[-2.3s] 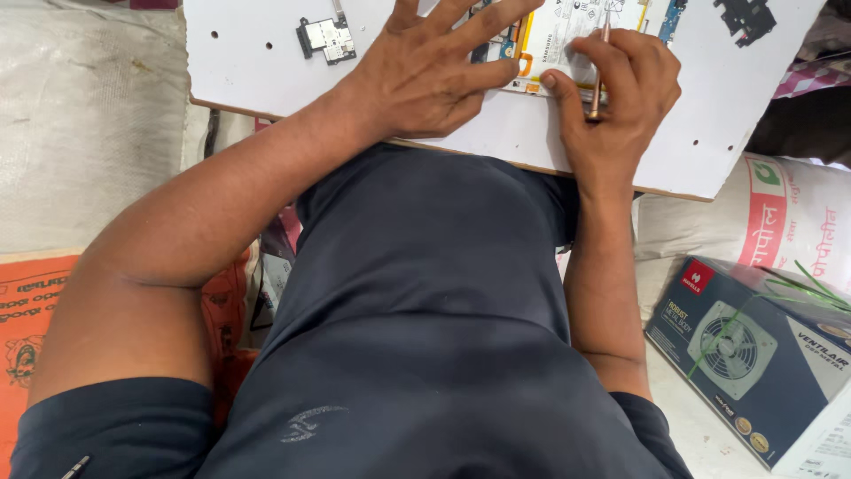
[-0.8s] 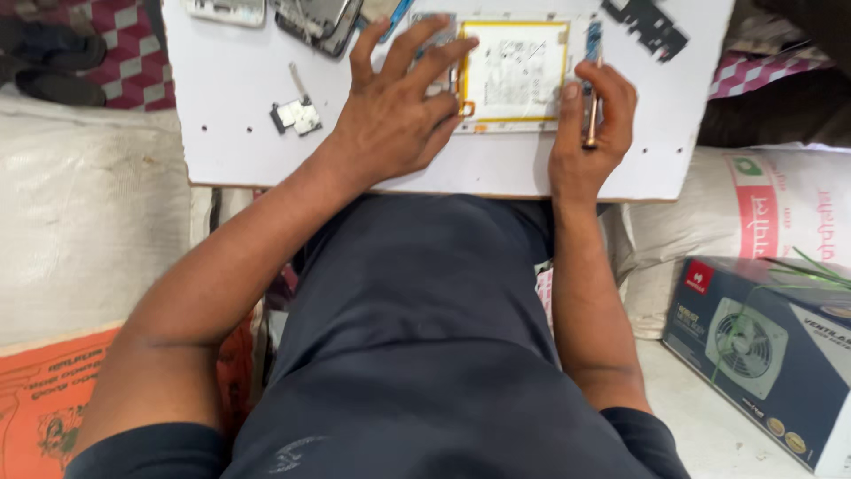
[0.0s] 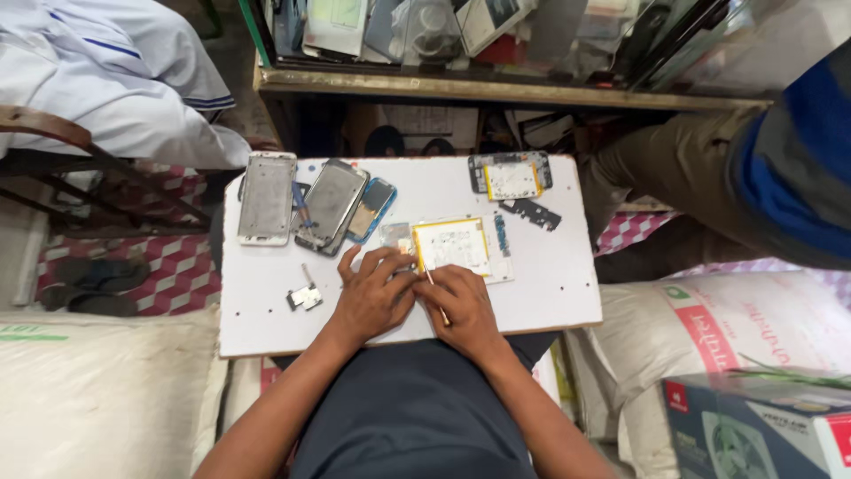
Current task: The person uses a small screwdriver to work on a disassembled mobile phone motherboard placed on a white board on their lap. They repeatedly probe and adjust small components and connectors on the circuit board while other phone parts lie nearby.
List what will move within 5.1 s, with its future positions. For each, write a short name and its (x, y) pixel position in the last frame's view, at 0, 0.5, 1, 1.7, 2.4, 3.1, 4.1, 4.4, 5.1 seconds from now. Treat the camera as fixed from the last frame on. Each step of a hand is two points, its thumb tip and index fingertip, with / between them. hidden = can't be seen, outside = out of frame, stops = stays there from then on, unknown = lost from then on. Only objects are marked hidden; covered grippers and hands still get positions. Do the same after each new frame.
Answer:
small copper-coloured screwdriver: (436, 295) (444, 277) (447, 279) (443, 281) (444, 285) (445, 281) (437, 280) (440, 286) (439, 290)
left hand: (414, 287)/(414, 277) (422, 287)/(415, 280) (416, 288)/(413, 283) (413, 289)/(407, 285) (413, 288)/(410, 274) (415, 290)/(410, 284) (195, 280)/(298, 213) (193, 288)/(292, 220) (232, 295)/(313, 238)

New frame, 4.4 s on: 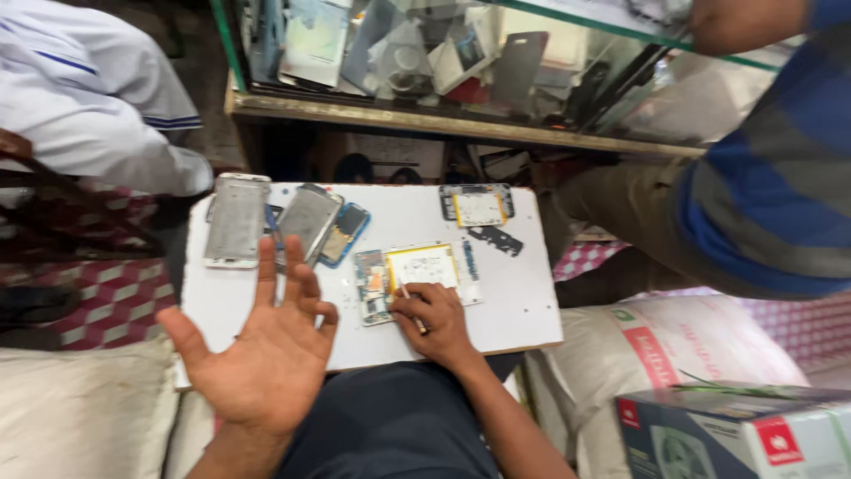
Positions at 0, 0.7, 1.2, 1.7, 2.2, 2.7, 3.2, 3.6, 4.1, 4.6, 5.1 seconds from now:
small copper-coloured screwdriver: (414, 309) (411, 313) (407, 303) (411, 303) (409, 306) (399, 309) (408, 310) (406, 309) (405, 312) (399, 319) (403, 312)
left hand: (156, 315)/(269, 241) (204, 322)/(292, 261) (370, 323)/(367, 314) (375, 328)/(372, 317) (376, 327)/(371, 317) (375, 329)/(370, 319) (376, 333)/(368, 323) (374, 331)/(367, 324) (375, 331)/(366, 325) (378, 335)/(370, 326) (373, 322)/(373, 317)

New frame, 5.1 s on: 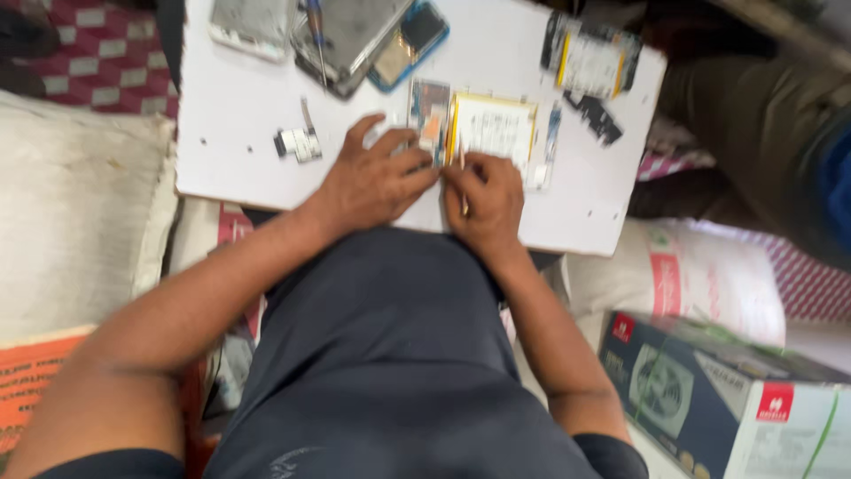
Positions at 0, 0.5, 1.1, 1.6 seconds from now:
small copper-coloured screwdriver: (463, 181) (474, 143) (470, 136) (464, 139)
right hand: (453, 184)/(448, 170) (467, 149)/(454, 136) (469, 149)/(454, 138) (466, 154)/(449, 146)

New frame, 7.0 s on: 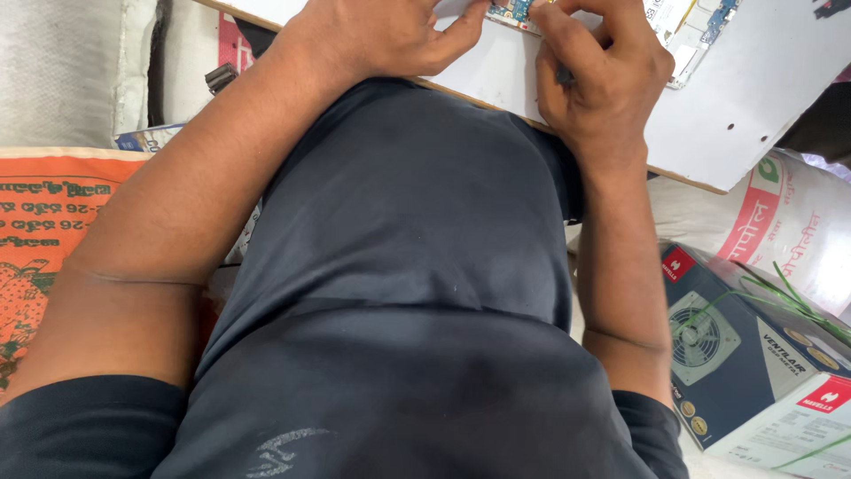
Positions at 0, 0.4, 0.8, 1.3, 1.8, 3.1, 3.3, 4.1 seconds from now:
small copper-coloured screwdriver: (564, 53) (545, 38) (562, 54) (565, 52) (574, 53) (615, 15) stops
opened phone with yellow-edged battery and blue motherboard: (614, 19) (602, 3) (610, 8) outside outside (614, 3) stops
right hand: (567, 50)/(543, 17) (534, 27)/(532, 15) (553, 29)/(543, 8) (552, 35)/(537, 1) (553, 27)/(550, 9) (557, 19)/outside (560, 16)/outside (561, 23)/outside

